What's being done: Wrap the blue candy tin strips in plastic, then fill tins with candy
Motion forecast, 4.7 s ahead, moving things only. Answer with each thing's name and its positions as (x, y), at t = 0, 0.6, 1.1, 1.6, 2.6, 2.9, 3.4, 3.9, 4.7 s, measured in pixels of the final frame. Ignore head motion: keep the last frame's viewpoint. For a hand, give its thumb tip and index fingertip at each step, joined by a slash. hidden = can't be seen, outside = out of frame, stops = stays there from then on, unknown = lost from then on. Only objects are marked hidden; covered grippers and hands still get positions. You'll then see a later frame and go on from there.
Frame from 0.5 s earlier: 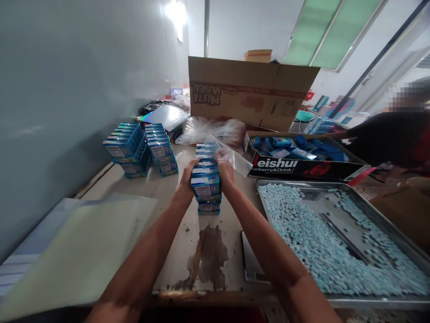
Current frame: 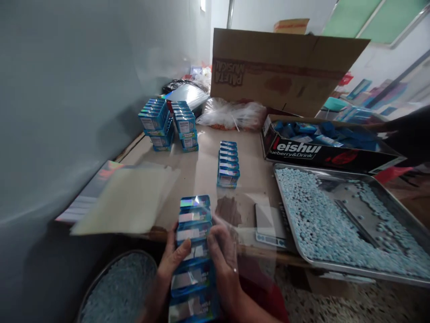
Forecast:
strip of blue candy tins: (193, 256) (200, 272) (193, 258) (193, 258) (193, 258) (193, 255) (195, 261) (204, 276) (212, 239)
clear plastic bag: (247, 231) (245, 137) (196, 175) (197, 188) (192, 191) (193, 191) (195, 201) (205, 250) (211, 231)
left hand: (187, 244)/(182, 220) (194, 268)/(188, 236) (184, 196)/(183, 194) (189, 209)/(185, 215) (176, 235)/(178, 231) (177, 224)/(176, 222) (181, 243)/(182, 240) (183, 314)/(191, 312) (211, 290)/(199, 253)
right hand: (211, 236)/(205, 239) (213, 148)/(210, 153) (197, 196)/(197, 197) (220, 215)/(217, 219) (217, 232)/(211, 229) (216, 226)/(212, 227) (221, 235)/(216, 233) (232, 321)/(230, 318) (219, 290)/(225, 250)

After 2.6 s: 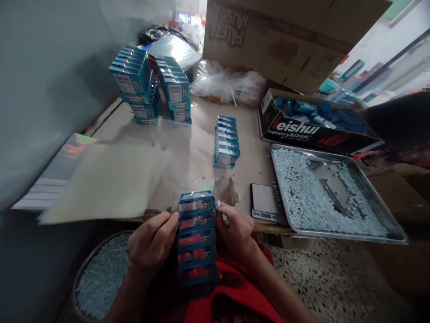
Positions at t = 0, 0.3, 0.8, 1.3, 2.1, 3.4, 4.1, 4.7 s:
strip of blue candy tins: (197, 238) (196, 237) (199, 243) (207, 254) (214, 220) (231, 206) (213, 205) (209, 206)
clear plastic bag: (190, 172) (190, 172) (193, 183) (206, 230) (212, 212) (224, 199) (211, 199) (206, 200)
left hand: (175, 219)/(177, 215) (174, 206)/(172, 204) (180, 226)/(180, 222) (188, 288)/(194, 284) (214, 264)/(199, 232) (219, 219)/(224, 220) (203, 239)/(200, 225) (197, 244)/(180, 219)
right hand: (219, 213)/(214, 211) (217, 207)/(214, 209) (223, 215)/(218, 214) (235, 287)/(233, 285) (222, 264)/(228, 229) (241, 215)/(239, 222) (222, 241)/(224, 219) (224, 239)/(226, 218)

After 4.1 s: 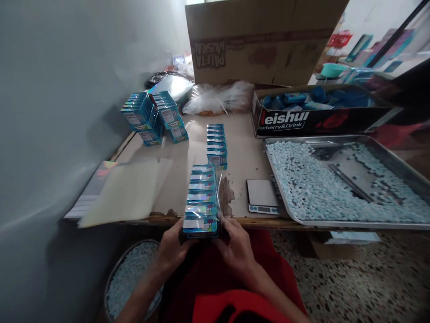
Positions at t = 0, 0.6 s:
left hand: (197, 234)/(196, 222) (190, 237)/(172, 214)

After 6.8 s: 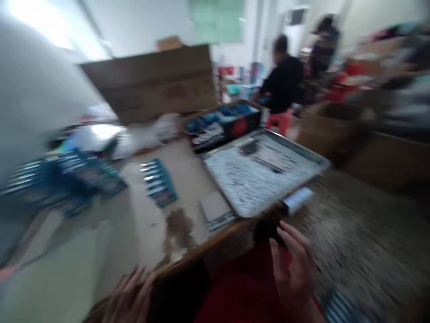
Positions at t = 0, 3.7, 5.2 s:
strip of blue candy tins: (158, 182) (151, 200) (161, 290)
clear plastic bag: hidden (165, 177) (143, 210)
left hand: (150, 298)/(160, 280) (133, 193)/(147, 191) (136, 236)/(136, 246)
right hand: (269, 242)/(272, 231) (156, 178)/(160, 184) (158, 228)/(167, 225)

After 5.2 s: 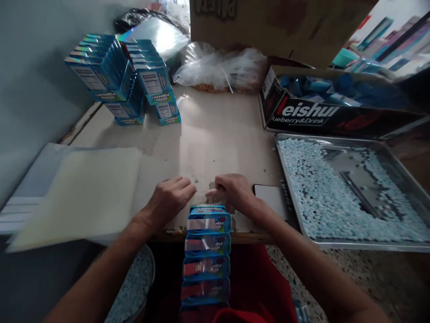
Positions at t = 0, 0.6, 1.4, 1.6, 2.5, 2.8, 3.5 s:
clear plastic bag: (203, 163) (209, 168) (211, 173) (211, 180) (208, 175) (205, 178) (215, 248)
left hand: (191, 188)/(188, 196) (186, 204)/(187, 212) (184, 205)/(187, 212) (186, 221)/(191, 217) (190, 217)/(189, 216) unknown
right hand: (210, 190)/(219, 192) (227, 205)/(227, 213) (240, 215)/(238, 223) (241, 227)/(233, 229) (233, 212)/(232, 216) (232, 228)/(231, 234) (252, 322)/outside

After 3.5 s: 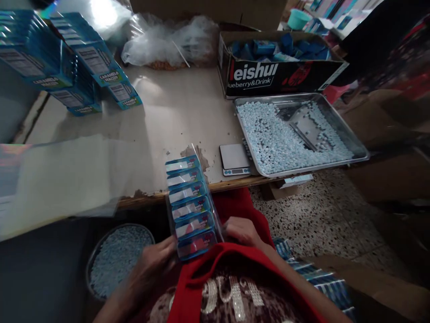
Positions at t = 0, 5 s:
left hand: (179, 250)/(186, 248) (16, 233)/(20, 230)
right hand: (222, 232)/(231, 240) (102, 208)/(103, 207)

